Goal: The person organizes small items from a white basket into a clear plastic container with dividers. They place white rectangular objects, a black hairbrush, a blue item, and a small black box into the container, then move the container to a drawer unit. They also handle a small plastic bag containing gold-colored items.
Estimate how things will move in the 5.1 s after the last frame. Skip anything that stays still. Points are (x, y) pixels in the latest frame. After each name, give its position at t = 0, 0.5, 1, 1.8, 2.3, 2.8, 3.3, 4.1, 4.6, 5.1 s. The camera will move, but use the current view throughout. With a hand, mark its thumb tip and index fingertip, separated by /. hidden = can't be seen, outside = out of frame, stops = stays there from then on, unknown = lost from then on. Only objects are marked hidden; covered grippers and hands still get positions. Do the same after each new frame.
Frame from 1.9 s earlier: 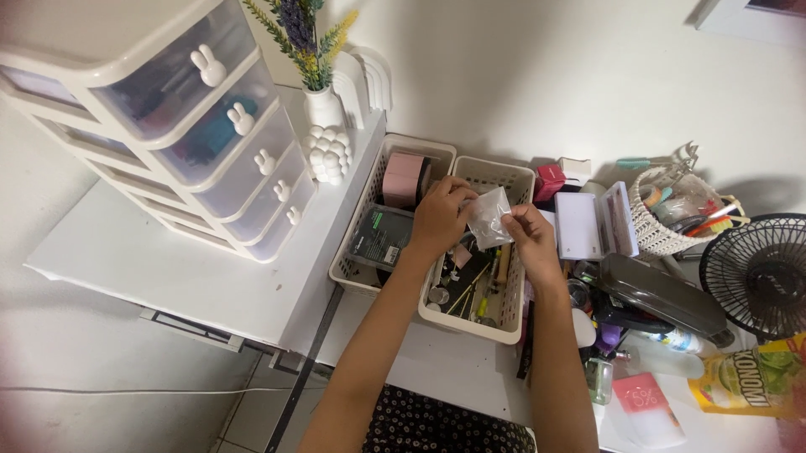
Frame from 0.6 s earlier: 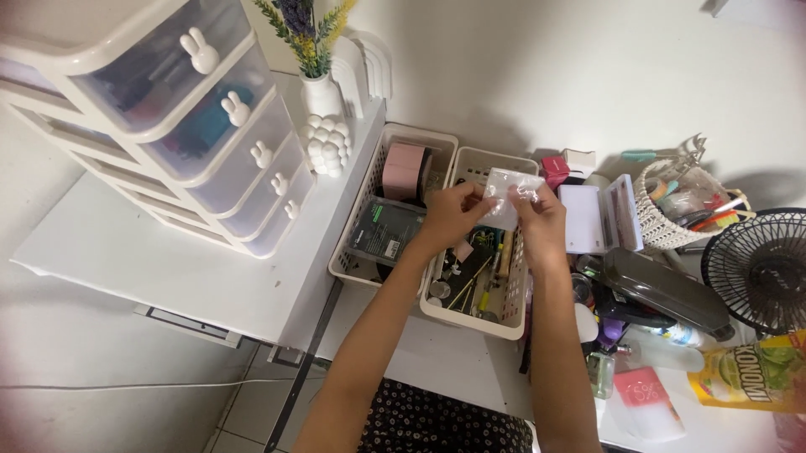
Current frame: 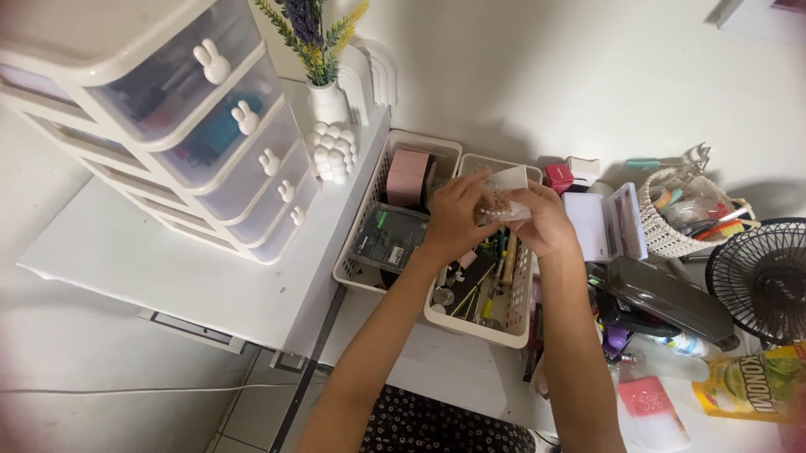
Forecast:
small clear plastic bag with gold items: (505, 194) (491, 191) (461, 175) (439, 170) (446, 172) (489, 197) (564, 168) stops
teal and white handled pliers: hidden (485, 233) (485, 233) hidden hidden hidden hidden hidden hidden (469, 186)
left hand: (503, 212)/(493, 202) (491, 215)/(475, 174) (479, 192)/(442, 165) (470, 174)/(425, 167) (471, 172)/(427, 165) (496, 193)/(475, 189) (517, 221)/(506, 205) (490, 205)/(484, 210) (503, 177)/(507, 180) (503, 210)/(507, 210)
right hand: (508, 194)/(504, 182) (505, 178)/(510, 171) (524, 165)/(520, 162) (463, 258)/(474, 223) (498, 187)/(500, 187) (516, 199)/(511, 192) (572, 177)/(577, 188) stops

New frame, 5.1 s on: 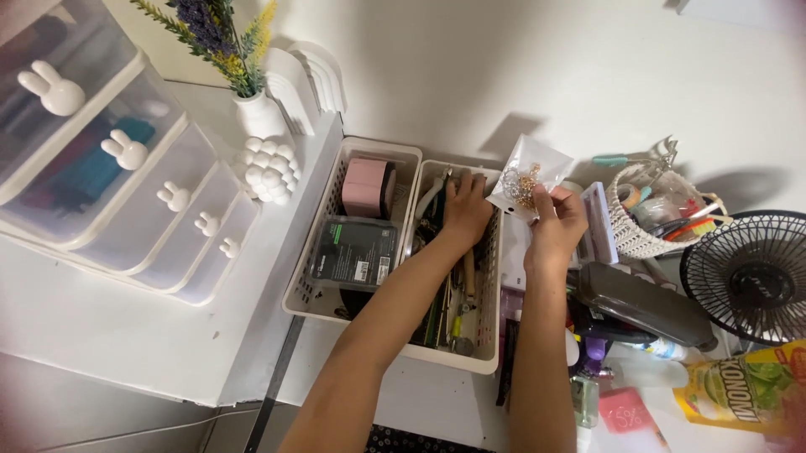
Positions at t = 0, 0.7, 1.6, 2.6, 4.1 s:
small clear plastic bag with gold items: (529, 177) (496, 191) (453, 233) (474, 237) (493, 230)
left hand: (470, 217)/(475, 217) (467, 144)/(470, 151) (474, 151)/(472, 154) (485, 152)/(487, 154) (505, 187)/(488, 208)
right hand: (537, 186)/(542, 188) (505, 194)/(511, 193) (460, 231)/(459, 195) (477, 214)/(484, 208) (522, 190)/(519, 194)

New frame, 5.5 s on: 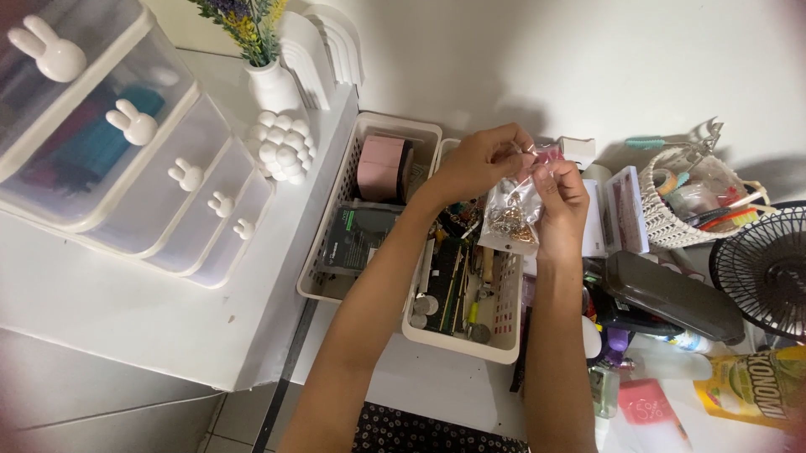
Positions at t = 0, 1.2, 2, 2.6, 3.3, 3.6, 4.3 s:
small clear plastic bag with gold items: (515, 208) (569, 173) (571, 175) (568, 175) (564, 175) (563, 177) (543, 174)
wooden-handled tool: (487, 266) (487, 266) (467, 248) hidden hidden hidden (455, 215)
left hand: (526, 161)/(532, 155) (493, 234)/(508, 210) (483, 208)/(479, 212) (471, 233)/(473, 214) (475, 197)/(472, 185) (489, 201)/(485, 214) (490, 168)/(486, 156)
right hand: (541, 164)/(540, 169) (571, 161)/(580, 155) (572, 162)/(580, 158) (568, 164)/(575, 159) (567, 163)/(574, 157) (566, 164)/(573, 159) (552, 163)/(550, 154)

